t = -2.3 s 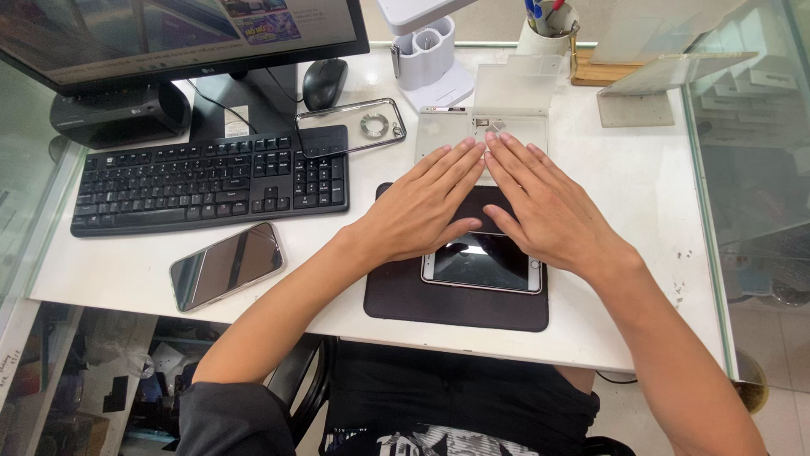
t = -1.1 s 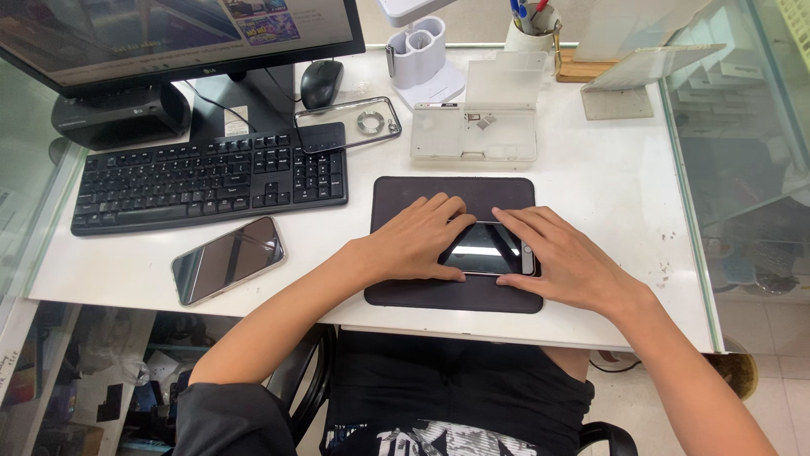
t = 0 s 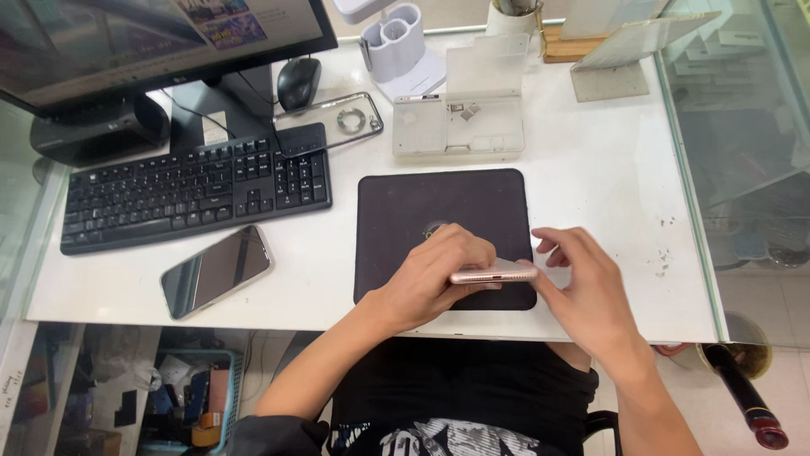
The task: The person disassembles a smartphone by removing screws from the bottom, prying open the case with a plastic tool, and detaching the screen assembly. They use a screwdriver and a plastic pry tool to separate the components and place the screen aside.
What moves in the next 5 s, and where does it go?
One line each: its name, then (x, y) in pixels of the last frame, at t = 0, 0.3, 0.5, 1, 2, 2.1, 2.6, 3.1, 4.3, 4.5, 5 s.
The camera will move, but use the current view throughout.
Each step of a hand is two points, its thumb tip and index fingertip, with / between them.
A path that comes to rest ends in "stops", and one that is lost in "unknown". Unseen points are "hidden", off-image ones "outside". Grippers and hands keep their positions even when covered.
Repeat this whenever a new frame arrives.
rose gold smartphone: (491, 270) (488, 274) (490, 274) (654, 412) (727, 441) (730, 440) (689, 435) (617, 419) (453, 191) stops
clear plastic tool tub: hidden hidden hidden hidden (621, 202) (624, 203) (674, 325) outside (621, 118) stops
silver craft knife: hidden hidden hidden hidden hidden hidden hidden outside (637, 129) (624, 128) (596, 124)
left hand: (492, 289)/(483, 267) (489, 285)/(489, 267) (490, 285)/(487, 267) (632, 431)/(643, 410) (716, 449)/(723, 432) (717, 451)/(724, 432) (677, 444)/(683, 426) (603, 427)/(612, 408) (458, 201)/(456, 186) stops
right hand: (521, 266)/(533, 231) (528, 278)/(531, 246) (536, 282)/(551, 256) (706, 381)/(703, 340) (647, 225)/(658, 214) (652, 229)/(662, 215) (687, 244)/(693, 238) outside (669, 132)/(667, 127) (611, 140)/(610, 145) (587, 150)/(612, 154)

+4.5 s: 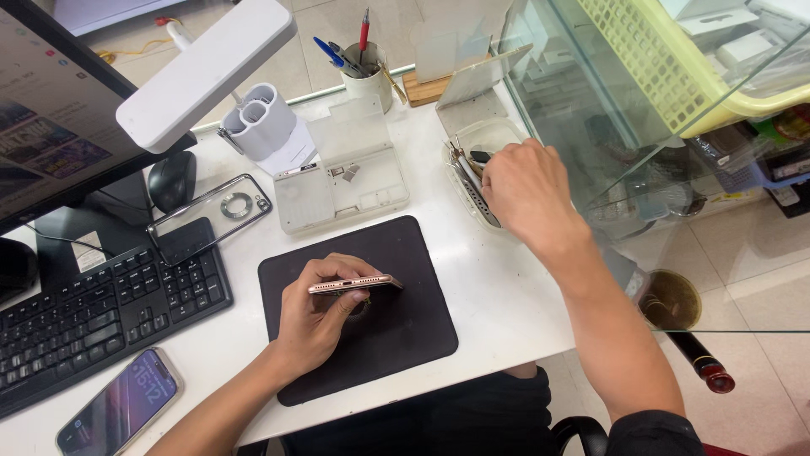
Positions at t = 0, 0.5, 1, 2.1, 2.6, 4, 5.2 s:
rose gold smartphone: (354, 285) (353, 290) (353, 293) (363, 291) (353, 302) (353, 301) (367, 294)
gold screwdriver with red cap: hidden (475, 173) (479, 171) hidden (367, 254) hidden (332, 291)
silver craft knife: (500, 172) (481, 168) (492, 158) hidden (406, 183) stops
left hand: (364, 291)/(356, 277) (364, 296)/(356, 282) (364, 296)/(356, 284) (359, 307)/(366, 284) (364, 310)/(364, 287) (348, 302)/(352, 281) (359, 296)/(362, 276)
right hand: (495, 183)/(496, 188) (478, 196)/(502, 193) (494, 184)/(512, 177) (391, 256)/(398, 235) (354, 275)/(350, 192) (313, 318)/(318, 286) (344, 319)/(267, 250)

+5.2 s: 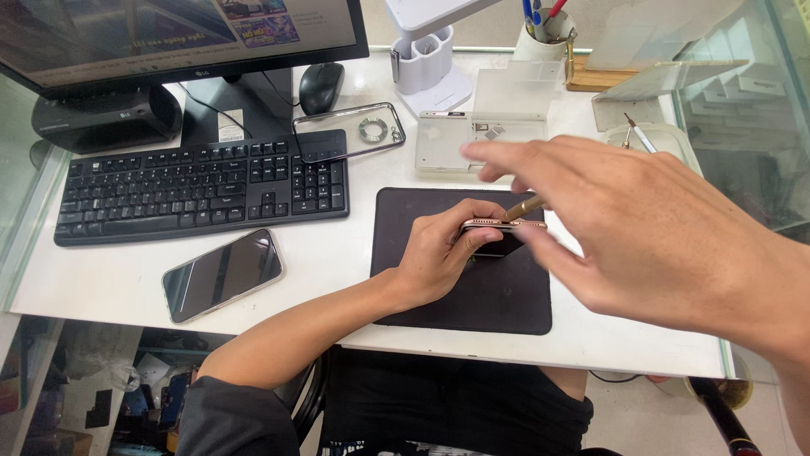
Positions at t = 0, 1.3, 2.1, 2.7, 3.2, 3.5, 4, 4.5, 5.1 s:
rose gold smartphone: (501, 233) (494, 239) (489, 234) (487, 235) (478, 233) (483, 234) (494, 236) (491, 235) (492, 242)
gold screwdriver with red cap: (526, 206) hidden (587, 194) (574, 194) (531, 210) (507, 219) (529, 212) (539, 212) (563, 136)
left hand: (497, 231)/(500, 216) (493, 247)/(498, 231) (491, 243)/(496, 225) (491, 245)/(496, 227) (487, 239)/(492, 223) (486, 238)/(491, 220) (488, 239)/(491, 222) (487, 238)/(492, 220) (489, 251)/(493, 234)
right hand: (532, 235)/(489, 146) (565, 147)/(541, 122) (562, 202)/(633, 121) (553, 203)/(614, 128) (518, 244)/(535, 220) (506, 246)/(494, 207) (541, 235)/(479, 149) (527, 236)/(494, 174) (561, 153)/(540, 133)

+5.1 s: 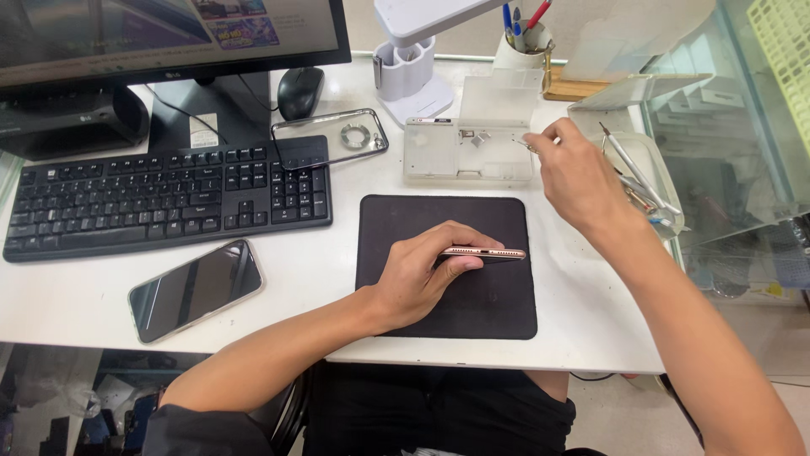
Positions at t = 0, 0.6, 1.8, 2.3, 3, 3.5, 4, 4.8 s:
rose gold smartphone: (485, 253) (485, 252) (467, 267) (470, 267) (469, 266) (471, 266) (466, 258) (455, 256)
gold screwdriver with red cap: (547, 143) (557, 150) (570, 226) stops
silver craft knife: (628, 161) (628, 161) (631, 164) (612, 157) (612, 157) (612, 157) (614, 167) (632, 150)
left hand: (483, 262)/(485, 244) (485, 262)/(489, 244) (497, 276)/(461, 237) (496, 278)/(459, 232) (494, 278)/(458, 232) (489, 279)/(454, 231) (481, 275)/(443, 222) (476, 281)/(433, 229)
right hand: (546, 160)/(525, 141) (565, 164)/(548, 135) (646, 204)/(662, 166) (669, 199)/(648, 185) (593, 218)/(621, 199) (626, 195)/(643, 187) (660, 216)/(654, 183) (683, 177)/(698, 152)

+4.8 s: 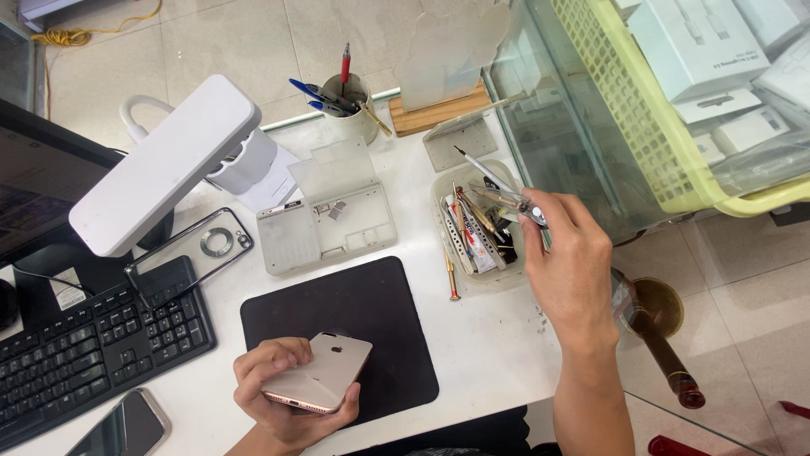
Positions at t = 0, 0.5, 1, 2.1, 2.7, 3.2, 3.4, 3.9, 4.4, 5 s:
rose gold smartphone: (320, 372) (318, 373) (314, 382) (341, 368) (341, 376) (344, 378) (342, 380) stops
black VTECH pry tool: hidden hidden hidden (342, 424) (337, 427) (332, 431) (334, 423) (332, 440) stops
metal tool with chrome knob: (516, 203) (513, 205) (479, 255) stops
left hand: (356, 382)/(280, 364) (357, 383)/(280, 361) (353, 380)/(276, 366) (377, 359)/(306, 354) (374, 362)/(306, 366) (381, 363)/(314, 374) (385, 365)/(314, 378) (378, 369)/(315, 381) stops
right hand: (523, 217)/(527, 190) (513, 217)/(526, 191) (504, 263)/(502, 232) (346, 410)/(342, 425) (348, 406)/(341, 425) (349, 419)/(334, 431) (356, 417)/(334, 418) (365, 437)/(330, 439) (363, 428)/(330, 436) (365, 428)/(331, 438)

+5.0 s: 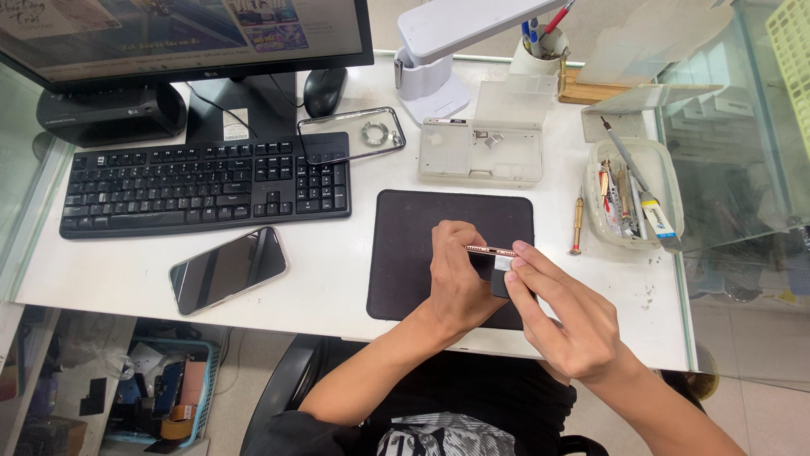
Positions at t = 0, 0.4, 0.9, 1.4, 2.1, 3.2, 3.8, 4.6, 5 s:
rose gold smartphone: (491, 255) (491, 256) (488, 255) (488, 253) (500, 252) (505, 254) (505, 250) (493, 247) (518, 248)
black VTECH pry tool: (502, 277) (506, 272) (509, 268) (522, 258) (521, 254) (531, 246) (526, 237) (516, 228) (538, 233)
left hand: (518, 260)/(480, 241) (524, 263)/(482, 243) (521, 263)/(481, 241) (521, 268)/(486, 240) (507, 255)/(503, 243) (512, 262)/(499, 253) (512, 248)/(497, 244) (516, 240)/(504, 239) (526, 244)/(517, 239)
right hand: (532, 276)/(512, 267) (526, 280)/(518, 262) (526, 275)/(522, 252) (521, 264)/(521, 240) (551, 261)/(530, 227) (544, 259)/(528, 220) (544, 250)/(521, 211) (522, 253)/(504, 224) (566, 246)/(529, 206)

